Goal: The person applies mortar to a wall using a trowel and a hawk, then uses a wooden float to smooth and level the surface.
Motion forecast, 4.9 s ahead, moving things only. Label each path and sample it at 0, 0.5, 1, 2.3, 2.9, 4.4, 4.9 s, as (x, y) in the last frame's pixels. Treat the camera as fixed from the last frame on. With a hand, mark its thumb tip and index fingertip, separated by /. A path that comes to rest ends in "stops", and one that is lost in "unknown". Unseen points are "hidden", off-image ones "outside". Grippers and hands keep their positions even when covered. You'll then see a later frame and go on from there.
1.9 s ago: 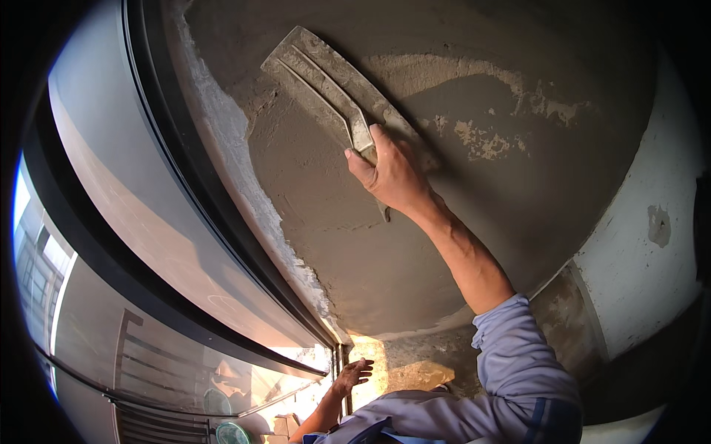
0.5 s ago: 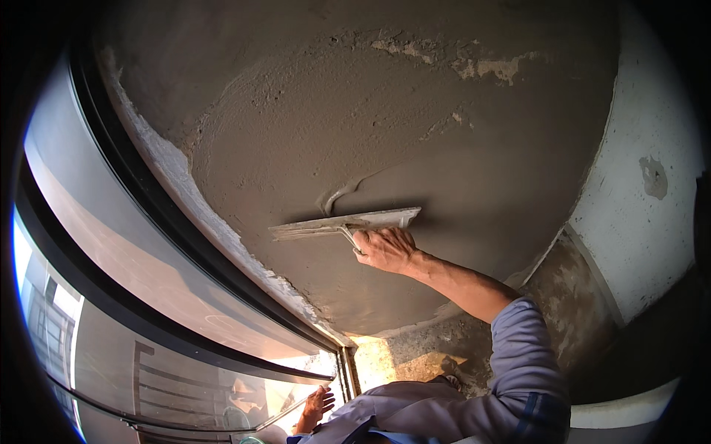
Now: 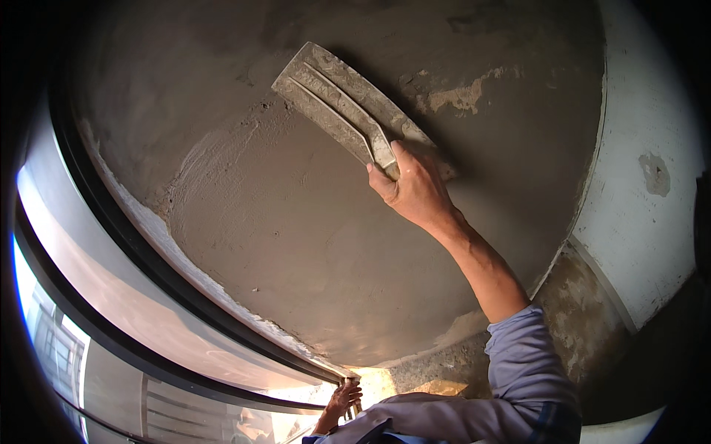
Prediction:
rectangular plastering trowel: (355, 111) (462, 89) (576, 130) (286, 139) (501, 80) (568, 84) (581, 111)
left hand: (347, 382)/(358, 385) (367, 385)/(374, 390) (361, 396)/(368, 400) (341, 391)/(346, 396) (379, 373)/(382, 379) (403, 364)/(405, 369) (394, 370)/(397, 373)
right hand: (372, 168)/(391, 167) (478, 133)/(484, 140) (572, 145)/(569, 152) (297, 193)/(315, 191) (516, 116)/(520, 118) (578, 102)/(572, 111) (594, 123)/(585, 126)

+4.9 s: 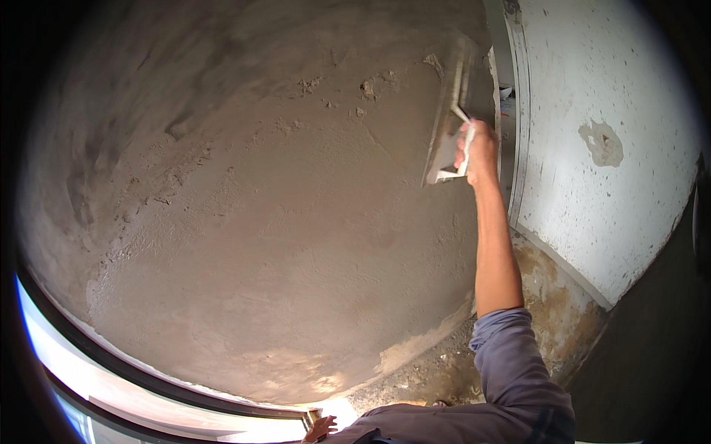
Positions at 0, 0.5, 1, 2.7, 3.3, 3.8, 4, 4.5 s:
rectangular plastering trowel: (450, 111) (350, 116) (451, 118) (197, 356) (275, 162) (451, 95) (361, 129) (427, 125)
left hand: (326, 412)/(332, 413) (333, 404)/(338, 406) (338, 429)/(339, 423) outside (331, 427)/(337, 429) (351, 429)/(355, 430) (351, 432)/(355, 433) (361, 437)/(365, 436)
right hand: (472, 121)/(461, 129) (400, 105)/(409, 113) (475, 126)/(463, 137) (212, 377)/(211, 370) (306, 211)/(324, 204) (464, 135)/(470, 127) (400, 132)/(411, 125) (448, 149)/(446, 162)

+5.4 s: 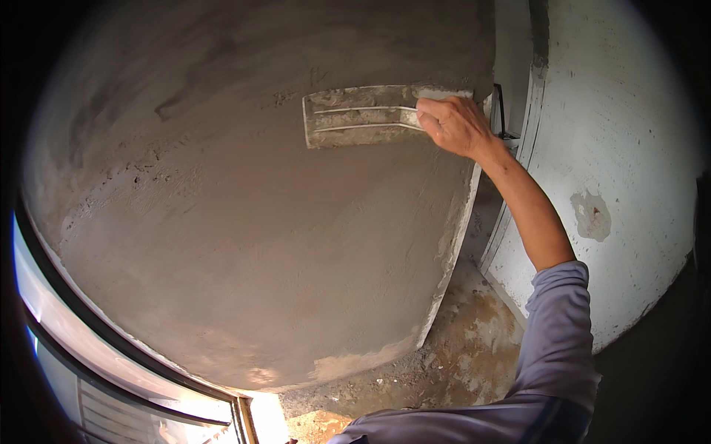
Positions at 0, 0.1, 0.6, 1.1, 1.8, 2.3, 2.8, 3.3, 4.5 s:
rectangular plastering trowel: (383, 115) (371, 158) (384, 116) (240, 215) outside outside outside outside outside
left hand: (296, 429)/(292, 420) (309, 432)/(303, 419) outside outside outside outside outside outside outside
right hand: (422, 123)/(429, 128) (411, 158)/(419, 165) (390, 147)/(394, 157) (254, 251)/(268, 243) outside outside outside outside outside

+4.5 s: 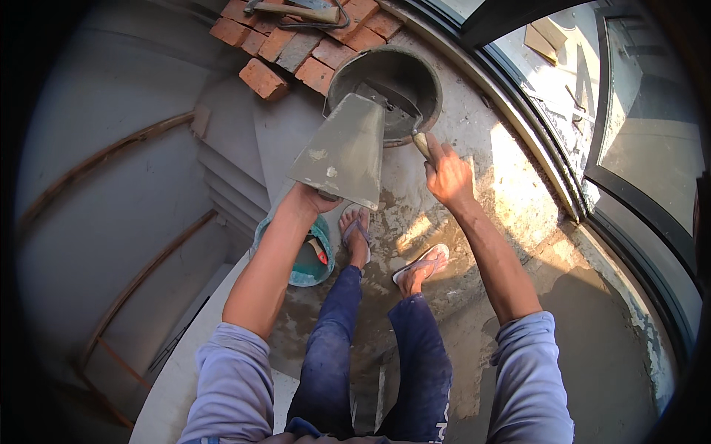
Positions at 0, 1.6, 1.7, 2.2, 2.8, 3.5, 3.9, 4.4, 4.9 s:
rectangular plastering trowel: (345, 153) (347, 97) (361, 101) (395, 104) (398, 108) (327, 72) (308, 81) (360, 99) (360, 129)
wooden-handled mason's trowel: (405, 122) (425, 112) (431, 123) (457, 125) (445, 142) (408, 120) (416, 103) (410, 110) (388, 124)
left hand: (326, 148)/(345, 144) (352, 97)/(350, 78) (363, 97)/(362, 78) (390, 87)/(394, 76) (393, 82)/(400, 76) (325, 57)/(333, 53) (297, 87)/(308, 82) (351, 103)/(369, 95) (357, 146)/(375, 143)
right hand: (435, 166)/(431, 137) (453, 149)/(440, 126) (457, 163)/(444, 141) (467, 147)/(465, 127) (456, 167)/(454, 143) (436, 157)/(431, 133) (449, 148)/(448, 121) (456, 183)/(461, 148) (457, 182)/(442, 152)

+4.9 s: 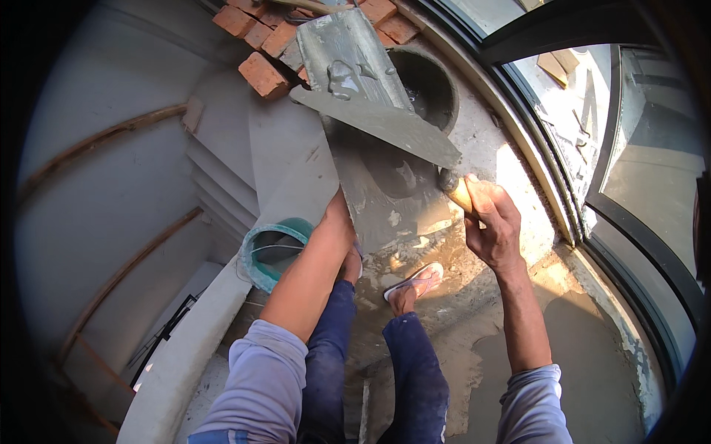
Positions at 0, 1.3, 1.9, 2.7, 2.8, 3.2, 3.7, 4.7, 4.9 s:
rectangular plastering trowel: (367, 139) (421, 185) (442, 336) (457, 360) (461, 370) outside (484, 360) outside outside
wooden-handled mason's trowel: (405, 139) hidden (409, 153) stops
left hand: (363, 157)/(381, 155) (405, 201)/(414, 207) (430, 342)/(433, 342) (456, 357)/(448, 361) (459, 369)/(451, 371) outside (480, 358)/(473, 364) outside outside
right hand: (473, 209)/(466, 178) (370, 398)/(387, 380) (348, 418)/(360, 408) (344, 421)/(354, 413) (343, 420)/(352, 411) (331, 411)/(342, 402) (337, 418)/(345, 409) (332, 423)/(344, 412) (328, 432)/(339, 420)

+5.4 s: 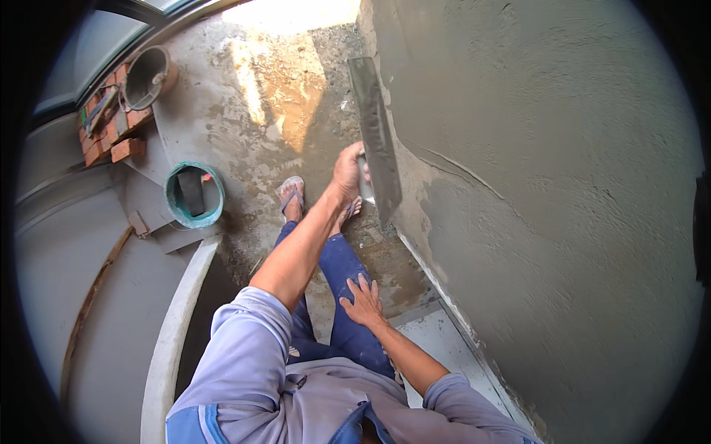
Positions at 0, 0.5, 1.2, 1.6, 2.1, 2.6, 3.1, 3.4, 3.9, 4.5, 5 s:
rectangular plastering trowel: (375, 142) (403, 147) (625, 249) outside (523, 251) (621, 428) (574, 426) outside (142, 257) (133, 291) (163, 264)
left hand: (369, 144)/(378, 154) (396, 150)/(399, 158) (617, 242)/(599, 260) outside/(584, 426) (513, 244)/(503, 253) (589, 440)/(592, 416) (543, 437)/(546, 414) outside/(525, 432) (151, 281)/(159, 263) (135, 293)/(136, 279) (166, 269)/(170, 255)
right hand: (344, 302)/(351, 281) (361, 318)/(364, 302) (415, 328)/(426, 310) (423, 319)/(432, 299) (394, 346)/(399, 336) (416, 341)/(423, 327) (419, 342)/(424, 327) (411, 332)/(416, 315) (356, 297)/(357, 271) (172, 123)/(178, 117) (144, 112)/(144, 105)

